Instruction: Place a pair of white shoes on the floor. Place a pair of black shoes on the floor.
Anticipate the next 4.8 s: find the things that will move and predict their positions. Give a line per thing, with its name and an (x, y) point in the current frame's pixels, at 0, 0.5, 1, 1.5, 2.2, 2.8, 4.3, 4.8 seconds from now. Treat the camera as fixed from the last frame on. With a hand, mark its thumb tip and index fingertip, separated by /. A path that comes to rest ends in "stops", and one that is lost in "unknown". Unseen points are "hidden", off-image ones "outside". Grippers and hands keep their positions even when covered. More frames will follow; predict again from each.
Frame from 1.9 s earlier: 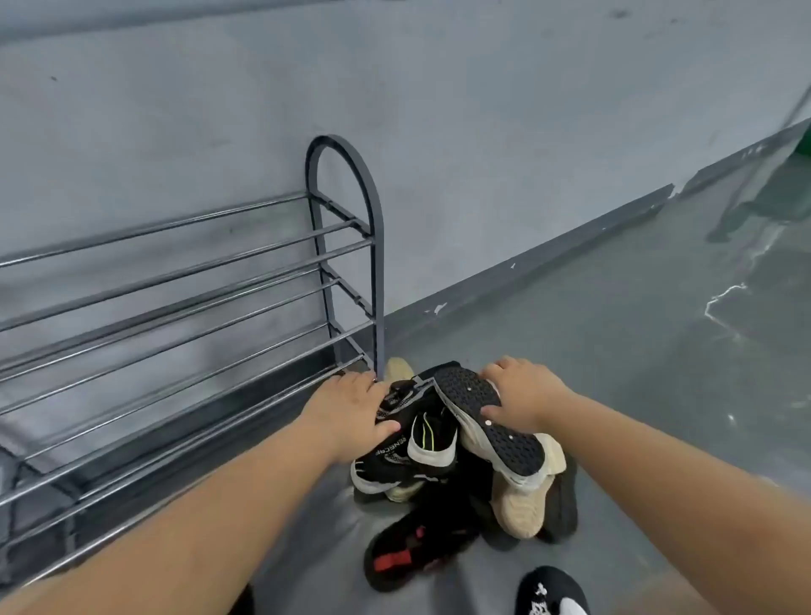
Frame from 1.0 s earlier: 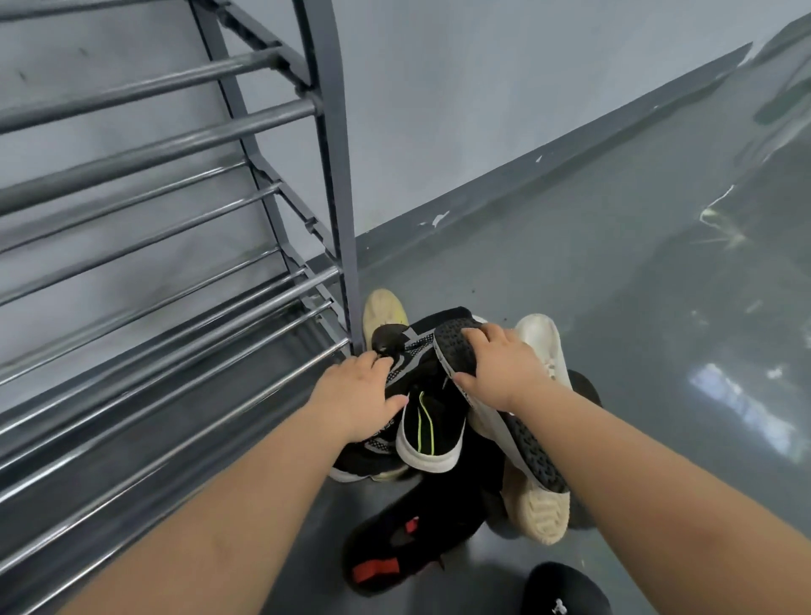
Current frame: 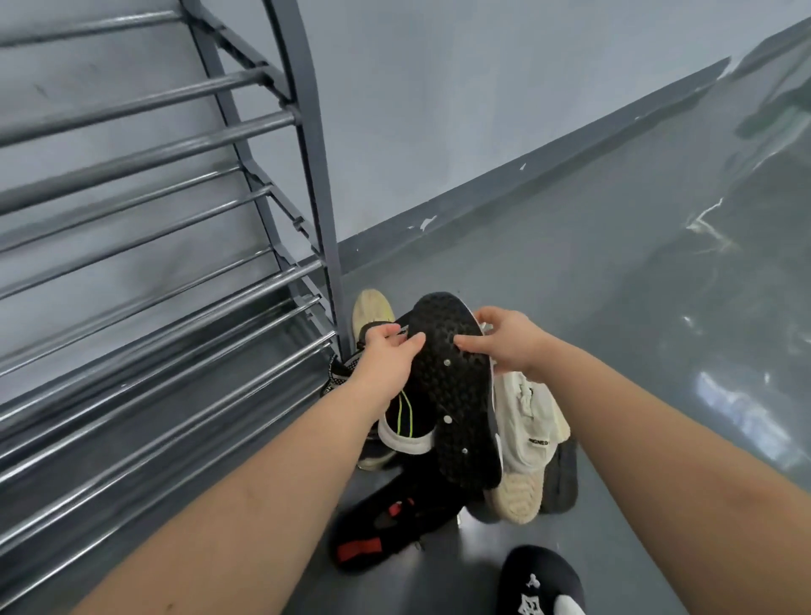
white lace-up sneaker with black sole: (456, 387) (387, 433) (240, 577) outside (171, 559) outside outside outside
left hand: (422, 332)/(400, 327) (355, 418)/(348, 423) outside outside outside outside outside/(233, 558) (337, 554)/(326, 479)
right hand: (451, 340)/(459, 333) (397, 396)/(406, 336) outside/(264, 487) outside/(87, 576) outside/(110, 610) outside (314, 613)/(325, 514) (411, 490)/(420, 412)

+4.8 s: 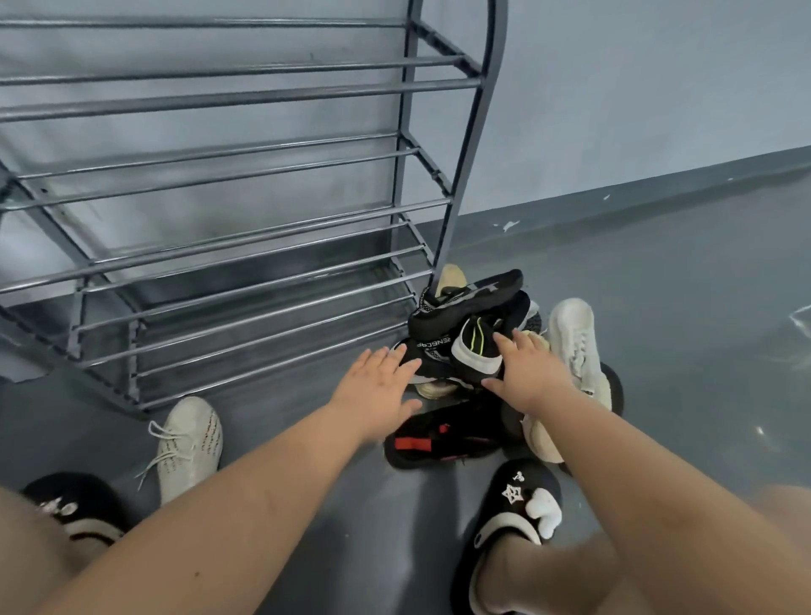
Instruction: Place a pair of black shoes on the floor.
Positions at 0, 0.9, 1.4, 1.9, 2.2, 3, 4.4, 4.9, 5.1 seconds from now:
black sneaker with white stripes: (466, 302) (465, 301) (463, 309) (396, 340) (331, 350) (311, 375) (247, 451) (250, 438) (250, 438)
left hand: (422, 394)/(420, 349) (428, 312)/(410, 292) (440, 324)/(416, 313) (371, 340)/(353, 330) (299, 353)/(274, 337) (266, 419)/(237, 411) (222, 478)/(227, 485) (218, 472)/(200, 452) (255, 461)/(235, 418)
right hand: (480, 375)/(496, 326) (447, 303)/(451, 291) (447, 303)/(460, 300) (388, 322)/(406, 319) (326, 334)/(344, 337) (272, 373)/(277, 382) (255, 446)/(251, 439) (266, 454)/(280, 423) (303, 457)/(316, 410)

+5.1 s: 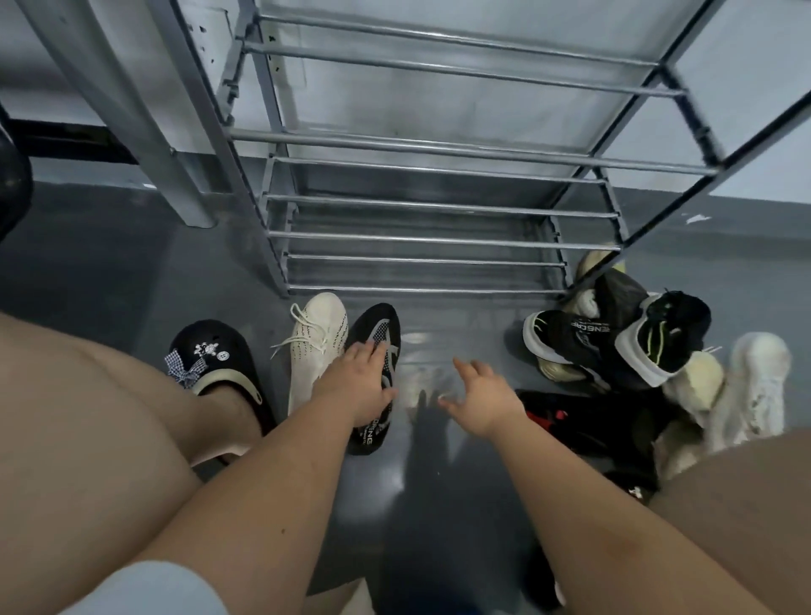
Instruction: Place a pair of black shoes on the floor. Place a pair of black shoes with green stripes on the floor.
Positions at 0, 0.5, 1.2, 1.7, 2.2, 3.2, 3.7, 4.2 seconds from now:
black sneaker with green stripes: (664, 336) (664, 336) (664, 336) (668, 334) (666, 333) (454, 377) (436, 378) (439, 364)
left hand: (396, 381)/(382, 333) (523, 424)/(529, 366) (631, 373)/(633, 328) (648, 348)/(625, 313) (634, 350)/(625, 351) (459, 389)/(452, 393) (430, 391)/(431, 386) (433, 381)/(426, 363)
right hand: (440, 395)/(456, 353) (565, 434)/(592, 380) (657, 380)/(682, 355) (655, 356)/(651, 363) (648, 364)/(660, 360) (475, 423)/(476, 420) (447, 403)/(450, 410) (460, 389)/(462, 380)

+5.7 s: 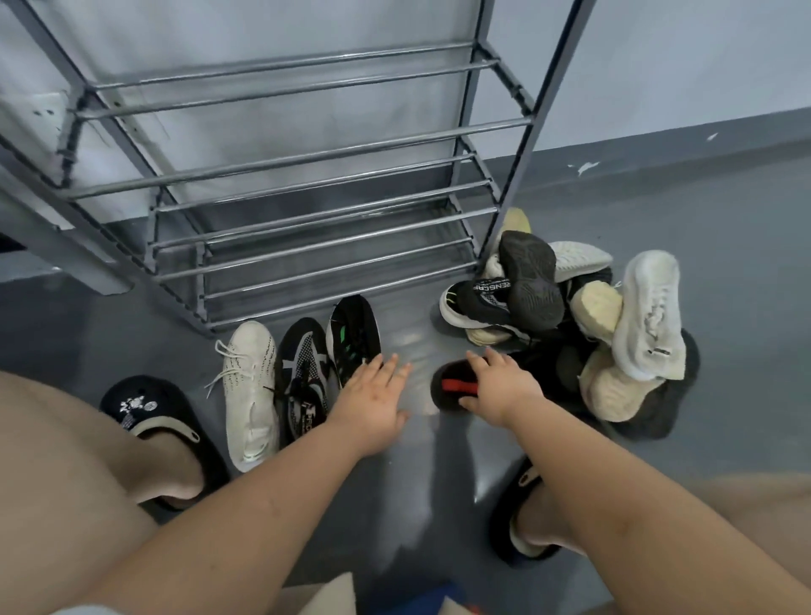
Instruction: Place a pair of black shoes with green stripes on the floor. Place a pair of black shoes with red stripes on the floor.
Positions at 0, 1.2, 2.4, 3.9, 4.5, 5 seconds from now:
black sneaker with red stripe: (531, 281) (529, 275) (484, 288) (368, 303) (370, 331) (379, 355)
left hand: (410, 403)/(409, 352) (510, 320)/(503, 296) (456, 317)/(453, 311) (355, 334)/(358, 329) (345, 354)/(354, 358) (366, 371)/(369, 373)
right hand: (458, 396)/(469, 346) (534, 308)/(559, 304) (471, 321)/(483, 322) (354, 307)/(351, 326) (373, 344)/(363, 340) (398, 351)/(388, 359)

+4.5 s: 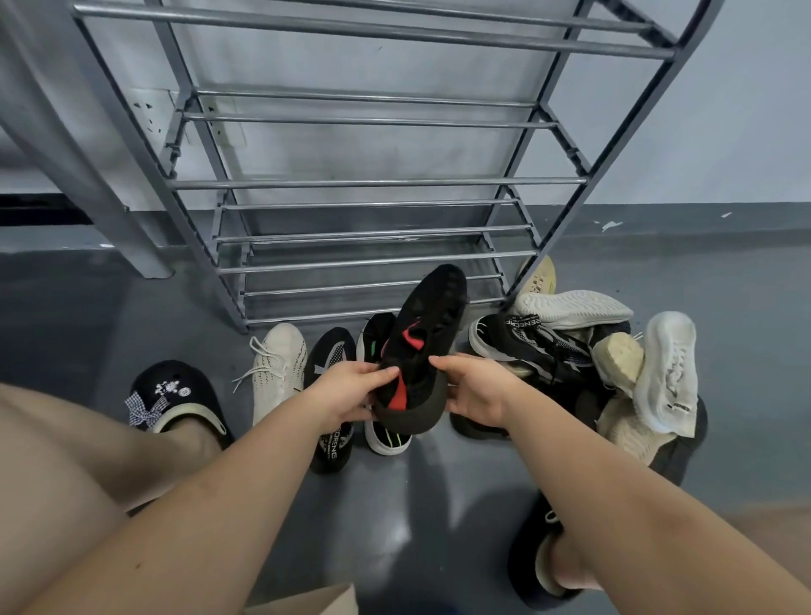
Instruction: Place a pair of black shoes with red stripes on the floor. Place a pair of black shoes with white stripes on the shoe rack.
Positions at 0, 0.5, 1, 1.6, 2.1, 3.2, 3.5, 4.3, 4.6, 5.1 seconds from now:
black sneaker with red stripe: (421, 349) (421, 374) (438, 371) (438, 379) stops
black sneaker with white stripes: (551, 350) (551, 350) (551, 350) (551, 350) (551, 350) (532, 348) (526, 352) (506, 349) (460, 325) (391, 310)
left hand: (397, 367)/(405, 372) (411, 386)/(412, 388) (427, 390)/(428, 385) (432, 397)/(422, 393) (445, 407)/(435, 369) (501, 342)/(491, 318) (504, 327)/(486, 319) (507, 310)/(479, 312) (451, 286)/(434, 290) (355, 290)/(340, 294)
right hand: (426, 361)/(414, 356) (440, 371)/(430, 378) (458, 376)/(446, 372) (462, 384)/(457, 382) (470, 404)/(475, 393) (522, 325)/(534, 318) (528, 314)/(533, 319) (539, 300)/(540, 312) (480, 277)/(487, 287) (406, 276)/(440, 313)

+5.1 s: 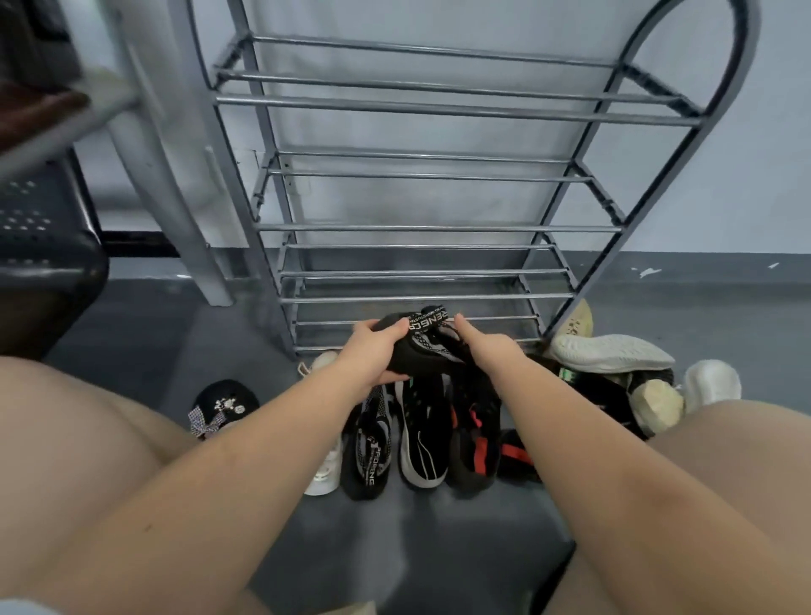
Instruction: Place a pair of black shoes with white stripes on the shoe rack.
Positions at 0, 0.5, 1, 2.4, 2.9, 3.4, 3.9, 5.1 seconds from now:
black sneaker with white stripes: (369, 437) (369, 437) (369, 437) (369, 437) (369, 437) (369, 437) (372, 410) (380, 414)
black sneaker with white stripes: (433, 344) (435, 361) (406, 373) (372, 384) (422, 408) (432, 405) (431, 412) (428, 414)
left hand: (407, 322)/(391, 325) (410, 364)/(411, 367) (396, 381)/(398, 391) (365, 392)/(367, 402) (412, 417)/(413, 425) (425, 415)/(423, 420) (356, 432)/(341, 433) (387, 442)/(365, 435)
right hand: (453, 311)/(482, 348) (417, 358)/(425, 366) (402, 374)/(409, 377) (368, 392)/(385, 387) (417, 419)/(425, 415) (430, 415)/(442, 404) (430, 423)/(440, 411) (418, 431)/(441, 412)

